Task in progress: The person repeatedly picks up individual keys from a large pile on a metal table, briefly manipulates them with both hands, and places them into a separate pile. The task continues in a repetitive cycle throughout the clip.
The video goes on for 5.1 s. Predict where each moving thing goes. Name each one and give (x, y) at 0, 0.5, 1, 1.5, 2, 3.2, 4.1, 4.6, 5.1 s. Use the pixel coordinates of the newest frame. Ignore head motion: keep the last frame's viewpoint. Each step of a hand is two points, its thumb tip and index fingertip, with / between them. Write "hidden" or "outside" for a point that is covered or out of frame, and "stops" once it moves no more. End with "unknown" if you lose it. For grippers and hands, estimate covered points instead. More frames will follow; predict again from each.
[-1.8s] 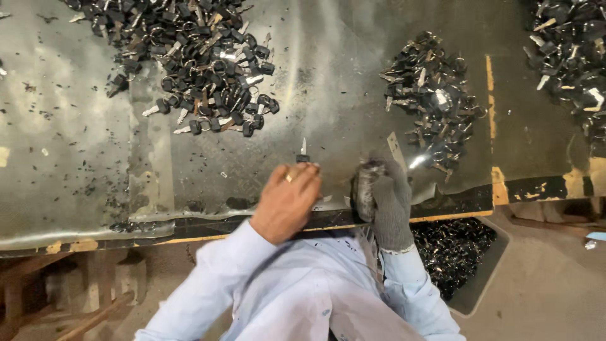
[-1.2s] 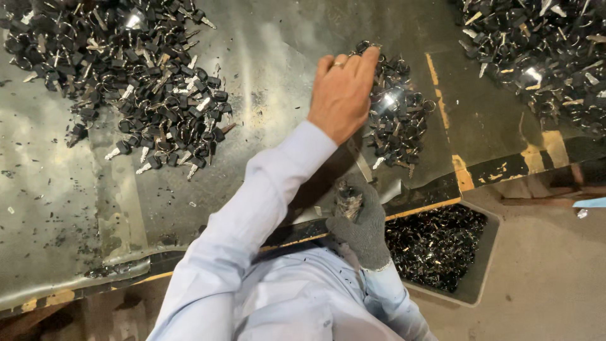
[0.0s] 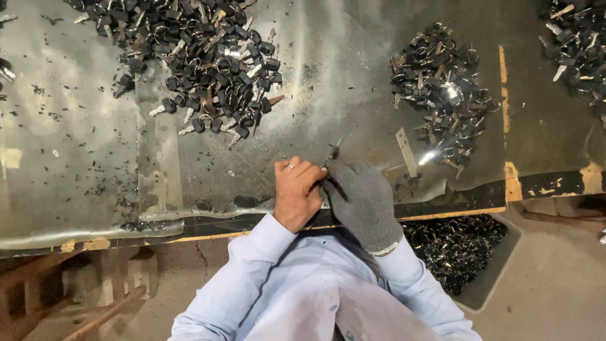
tape-wrapped trimming knife: (335, 187) (337, 183) (350, 202) (350, 192) (332, 178) (341, 173) (375, 196) (365, 197) (368, 198)
black-headed keys on ring: (333, 154) (334, 151) (331, 165) (327, 156) (323, 150) (327, 148) (244, 152) stops
left hand: (316, 182)/(323, 176) (315, 177)/(324, 167) (323, 185)/(350, 161) (321, 174)/(324, 164) (316, 172)/(321, 163) (308, 180)/(312, 160) (416, 67)/(437, 39) (376, 103)/(396, 80) (286, 216)/(290, 200)
right hand: (328, 185)/(330, 167) (327, 182)/(329, 165) (344, 204)/(343, 182) (342, 195)/(348, 177) (328, 175)/(328, 163) (326, 177)/(323, 161) (355, 202)/(377, 173) (350, 194)/(367, 172) (346, 207)/(355, 182)

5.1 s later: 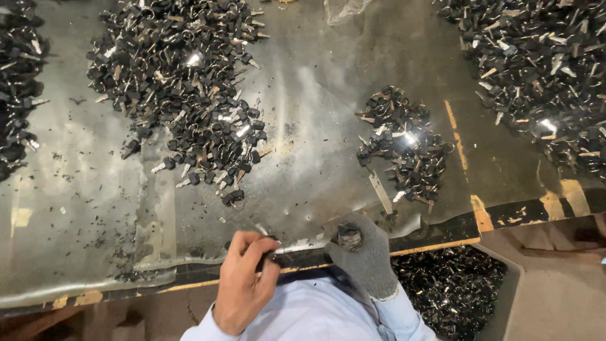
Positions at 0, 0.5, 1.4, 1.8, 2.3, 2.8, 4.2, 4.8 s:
tape-wrapped trimming knife: (348, 236) (351, 205) (316, 222) (325, 218) (330, 216) (337, 205) (319, 218) (321, 245)
black-headed keys on ring: (269, 248) (325, 190) (302, 197) (308, 203) (310, 211) (306, 213) (307, 196) (310, 206)
left hand: (271, 256)/(274, 240) (315, 209)/(324, 193) (298, 218)/(300, 212) (291, 221)/(303, 205) (306, 230)/(293, 190) (300, 216)/(303, 205) (297, 214)/(297, 208) (301, 219)/(314, 197)
right hand: (329, 246)/(335, 221) (341, 207)/(356, 179) (307, 220)/(305, 204) (313, 220)/(324, 193) (316, 220)/(326, 190) (322, 209)/(334, 182) (310, 219)/(312, 200) (319, 247)/(313, 222)

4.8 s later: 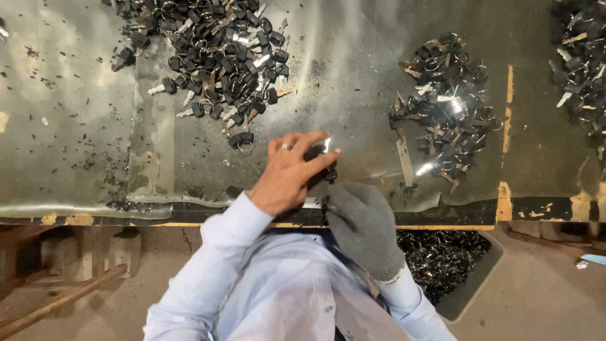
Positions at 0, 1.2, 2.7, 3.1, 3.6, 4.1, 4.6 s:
tape-wrapped trimming knife: (333, 208) (325, 185) (372, 205) (346, 201) (338, 183) (341, 183) (377, 189)
black-headed keys on ring: hidden hidden (331, 205) (331, 158) (331, 156) (326, 156) (328, 208)
left hand: (314, 174)/(334, 154) (307, 180)/(305, 160) (339, 218)/(356, 205) (318, 179)/(321, 169) (312, 176)/(317, 164) (305, 174)/(321, 158) (339, 212)/(338, 201)
right hand: (331, 210)/(330, 183) (319, 189)/(319, 172) (346, 217)/(354, 186) (334, 197)/(348, 180) (327, 180)/(333, 162) (335, 187)/(344, 157) (355, 194)/(372, 161)

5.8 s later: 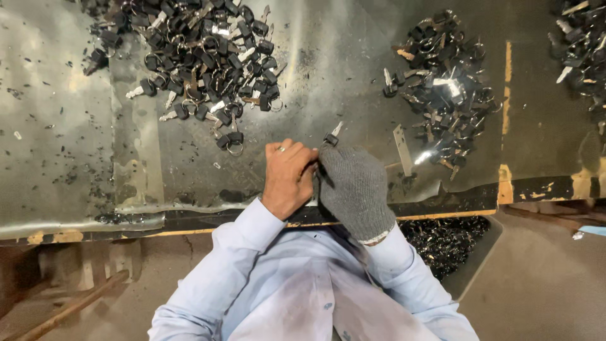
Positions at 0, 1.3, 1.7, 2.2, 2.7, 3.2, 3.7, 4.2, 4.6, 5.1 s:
tape-wrapped trimming knife: (325, 175) (396, 192) (378, 201) (347, 191) (341, 174) (331, 173) (341, 173) (328, 186) (334, 186) (350, 183)
black-headed keys on ring: (390, 89) (390, 89) (366, 195) (330, 148) (331, 147) (331, 137) (329, 143) (316, 152) (317, 156) (306, 159)
left hand: (311, 164)/(316, 154) (352, 66)/(377, 20) (367, 186)/(378, 176) (320, 169)/(322, 158) (316, 165)/(321, 158) (316, 160)/(320, 149) (315, 166)/(312, 141) (310, 179)/(310, 153) (300, 177)/(308, 165) (294, 178)/(309, 166)
right hand: (320, 169)/(323, 151) (375, 205)/(402, 167) (356, 209)/(378, 177) (337, 186)/(348, 167) (330, 171)/(333, 153) (326, 167)/(328, 151) (327, 172)/(328, 153) (320, 184)/(319, 168) (322, 184)/(327, 167) (328, 192)/(347, 156)

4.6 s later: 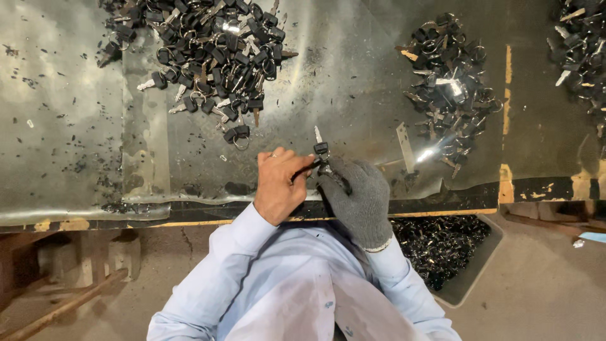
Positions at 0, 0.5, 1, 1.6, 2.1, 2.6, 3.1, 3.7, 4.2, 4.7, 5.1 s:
tape-wrapped trimming knife: (338, 180) (354, 177) (371, 166) (328, 176) (325, 172) (382, 193) (372, 191) (376, 192) (350, 192) (340, 169) (338, 175)
black-headed keys on ring: (321, 152) (311, 153) (320, 149) (331, 145) (331, 139) hidden hidden hidden hidden hidden hidden
black-headed keys on ring: hidden hidden hidden hidden hidden hidden (252, 144) (301, 142) (337, 141) (332, 144) (331, 140)
left hand: (304, 172)/(313, 160) (299, 171)/(314, 159) (323, 182)/(335, 169) (309, 171)/(319, 161) (315, 165)/(315, 158) (408, 104)/(443, 79) (256, 145)/(258, 128) (329, 197)/(340, 181) (327, 161)/(326, 153) (317, 168)/(327, 158) (319, 163)/(326, 155)
right hand: (326, 178)/(332, 161) (332, 186)/(352, 150) (354, 166)/(375, 134) (324, 173)/(324, 156) (322, 167)/(322, 154) (370, 198)/(387, 170) (350, 189)/(366, 169) (358, 202)/(367, 171) (344, 187)/(354, 167) (333, 170)/(336, 153) (329, 168)/(333, 150)

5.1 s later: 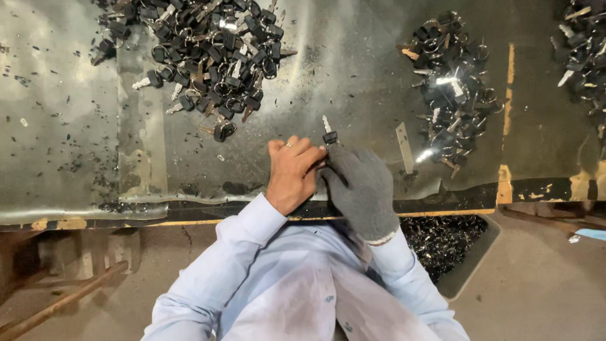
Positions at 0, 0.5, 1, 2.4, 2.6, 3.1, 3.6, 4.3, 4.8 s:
tape-wrapped trimming knife: (336, 174) (342, 190) (332, 177) (376, 188) (395, 189) (381, 189) (372, 178) (336, 175) (332, 171)
black-headed keys on ring: (329, 138) (329, 141) (329, 137) (318, 146) hidden hidden hidden hidden hidden
black-headed keys on ring: hidden hidden hidden hidden hidden hidden (338, 173) (335, 144) (338, 140)
left hand: (317, 161)/(324, 154) (313, 160)/(310, 128) (314, 177)/(312, 142) (325, 184)/(337, 165) (285, 88)/(286, 76) (411, 58)/(448, 12) (341, 190)/(351, 177) (314, 169)/(323, 163) (318, 166)/(325, 157)
right hand: (327, 167)/(330, 150) (335, 184)/(340, 165) (326, 170)/(328, 154) (384, 186)/(387, 150) (375, 201)/(398, 159) (358, 202)/(386, 164) (363, 178)/(375, 158) (329, 173)/(332, 156) (327, 168)/(331, 152)

